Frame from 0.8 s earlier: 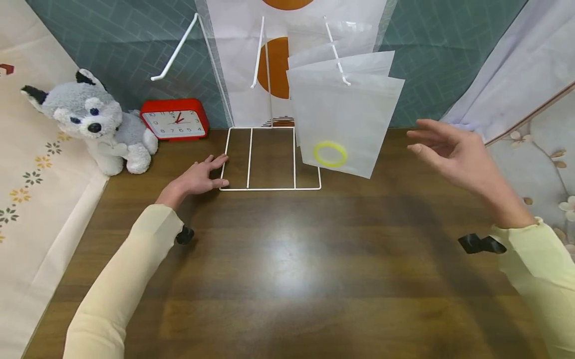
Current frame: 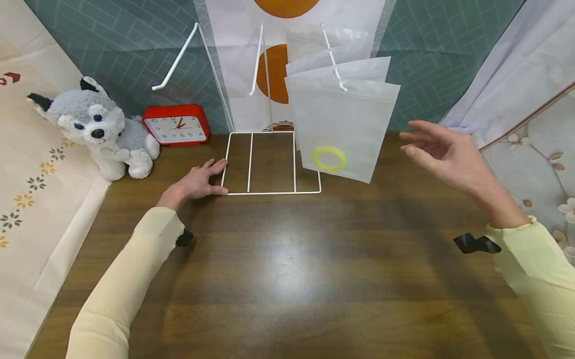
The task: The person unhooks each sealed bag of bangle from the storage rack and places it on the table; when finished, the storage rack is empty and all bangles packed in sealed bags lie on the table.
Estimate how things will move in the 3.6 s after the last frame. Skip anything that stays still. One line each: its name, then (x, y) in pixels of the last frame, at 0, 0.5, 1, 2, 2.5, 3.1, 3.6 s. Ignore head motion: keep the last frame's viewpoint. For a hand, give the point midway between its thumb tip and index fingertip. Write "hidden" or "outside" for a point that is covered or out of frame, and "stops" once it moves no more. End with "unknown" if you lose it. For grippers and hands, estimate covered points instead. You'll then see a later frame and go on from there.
sealed bag with yellow bangle: (341, 128) (341, 128) (341, 128) (337, 130) (337, 131) (343, 141) (360, 151)
right hand: (404, 138) (400, 131) (387, 109) (360, 87) (357, 85) (366, 89) (391, 100)

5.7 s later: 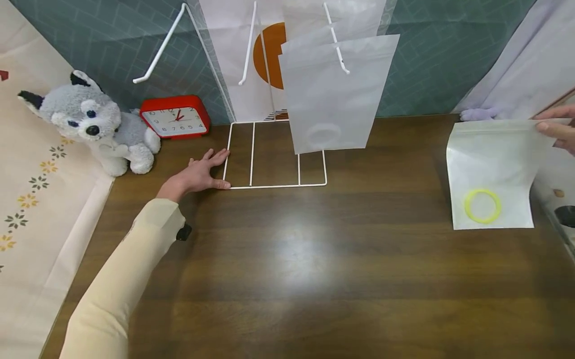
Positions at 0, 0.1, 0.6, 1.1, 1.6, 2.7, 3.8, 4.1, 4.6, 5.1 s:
sealed bag with yellow bangle: (494, 174) (491, 175) (485, 181) (479, 181) (478, 182) (474, 180) stops
right hand: (529, 121) (524, 123) (506, 132) (500, 132) (506, 135) (506, 131) (466, 105) (445, 98) (413, 71) (394, 46)

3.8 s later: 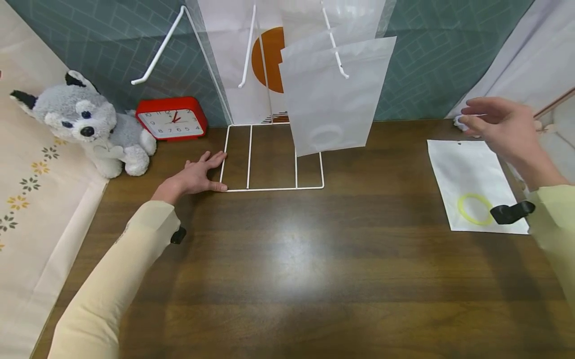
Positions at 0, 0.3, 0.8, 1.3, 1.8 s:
right hand: (461, 112) (441, 105) (411, 79) (393, 54) unknown

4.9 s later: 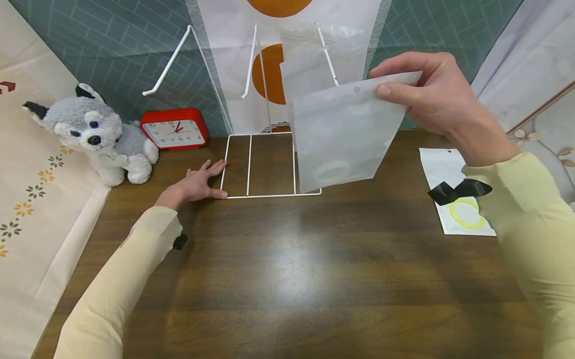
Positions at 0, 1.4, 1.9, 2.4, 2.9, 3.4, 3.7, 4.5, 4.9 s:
sealed bag with white bangle: (349, 135) (421, 166) (400, 159) (392, 164) (389, 167) stops
right hand: (374, 83) (454, 124) (423, 114) (405, 121) (397, 126) (393, 130) (394, 130) (395, 127) (404, 119)

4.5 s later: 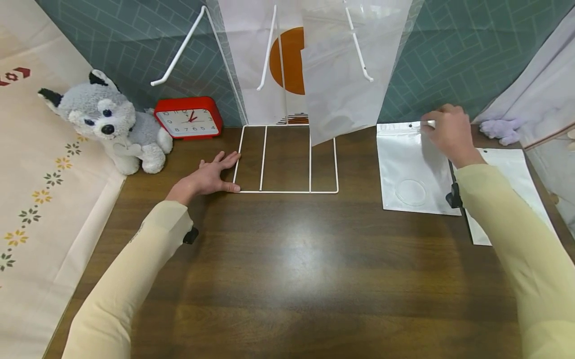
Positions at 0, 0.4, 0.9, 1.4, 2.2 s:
right hand: (425, 121) (437, 113) (428, 104) (403, 82) unknown

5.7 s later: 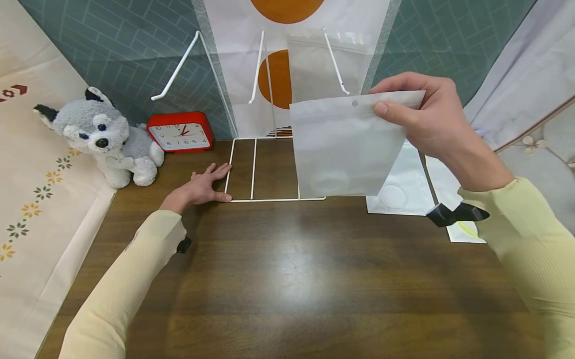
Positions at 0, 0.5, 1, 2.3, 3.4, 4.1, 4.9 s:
sealed bag with grey bangle: (349, 146) (363, 179) (365, 228) (338, 251) (337, 258) stops
right hand: (371, 100) (393, 142) (393, 196) (341, 197) (331, 204) (332, 204) (356, 154)

